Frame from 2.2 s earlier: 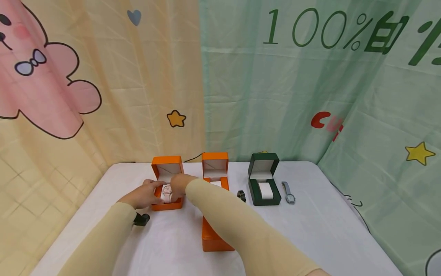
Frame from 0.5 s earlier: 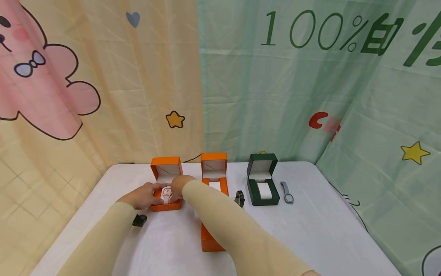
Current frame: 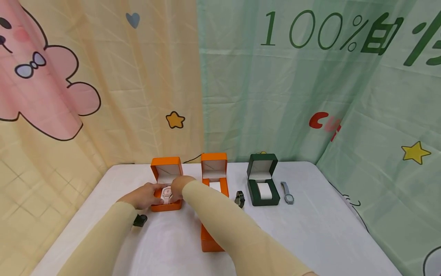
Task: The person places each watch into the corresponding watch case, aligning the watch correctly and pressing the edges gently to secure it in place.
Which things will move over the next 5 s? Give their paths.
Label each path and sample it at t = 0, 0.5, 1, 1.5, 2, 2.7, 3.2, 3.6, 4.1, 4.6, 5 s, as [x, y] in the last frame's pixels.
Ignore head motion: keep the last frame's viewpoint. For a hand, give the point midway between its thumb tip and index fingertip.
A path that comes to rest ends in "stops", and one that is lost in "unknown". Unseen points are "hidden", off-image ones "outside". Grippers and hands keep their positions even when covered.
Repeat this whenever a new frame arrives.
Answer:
left hand: [163, 196] [163, 196] [163, 196] [163, 196] [163, 195] [148, 161] [155, 158] stops
right hand: [173, 201] [172, 201] [172, 200] [172, 200] [172, 200] [176, 163] [172, 159] stops

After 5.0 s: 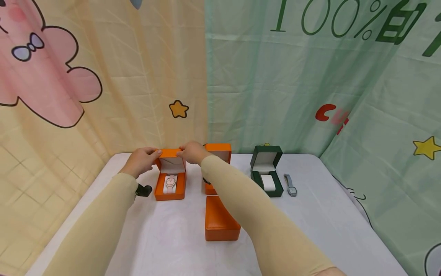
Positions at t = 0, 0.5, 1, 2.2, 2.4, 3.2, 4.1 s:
left hand: [159, 152] [159, 154] [158, 157] [157, 164] [156, 166] [156, 172] [156, 178]
right hand: [175, 152] [175, 154] [174, 157] [173, 165] [173, 166] [174, 172] [174, 176]

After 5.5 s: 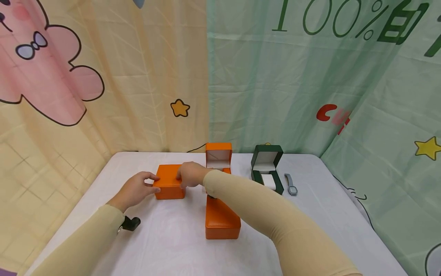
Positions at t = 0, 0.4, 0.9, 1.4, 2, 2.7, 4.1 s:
left hand: [157, 187] [157, 188] [161, 183] [189, 180] [211, 184] [215, 179] [215, 181]
right hand: [176, 184] [177, 185] [191, 163] [230, 177] [245, 198] [242, 189] [240, 193]

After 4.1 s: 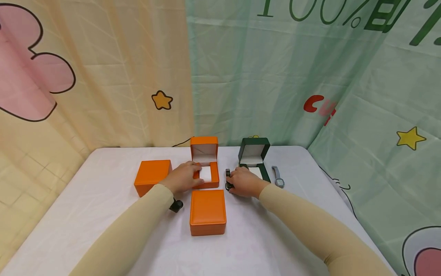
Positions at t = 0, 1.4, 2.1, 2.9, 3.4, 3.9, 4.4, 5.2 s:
black watch: [228, 181] [225, 180] [227, 180] [227, 179] [227, 179] [227, 175] [225, 173] [225, 171]
left hand: [201, 177] [200, 176] [201, 176] [204, 173] [203, 174] [203, 173] [201, 170] [201, 167]
right hand: [227, 188] [225, 186] [225, 177] [224, 183] [224, 182] [223, 177] [222, 174] [221, 172]

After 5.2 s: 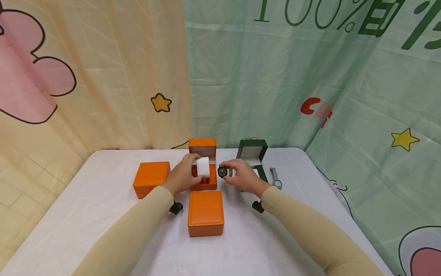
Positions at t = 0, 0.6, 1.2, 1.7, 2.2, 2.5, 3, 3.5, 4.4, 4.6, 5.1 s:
black watch: [223, 172] [222, 168] [221, 164] [217, 165] [216, 165] [216, 166] [214, 167] stops
right hand: [219, 173] [220, 169] [218, 165] [215, 166] [214, 166] [213, 167] [211, 168] stops

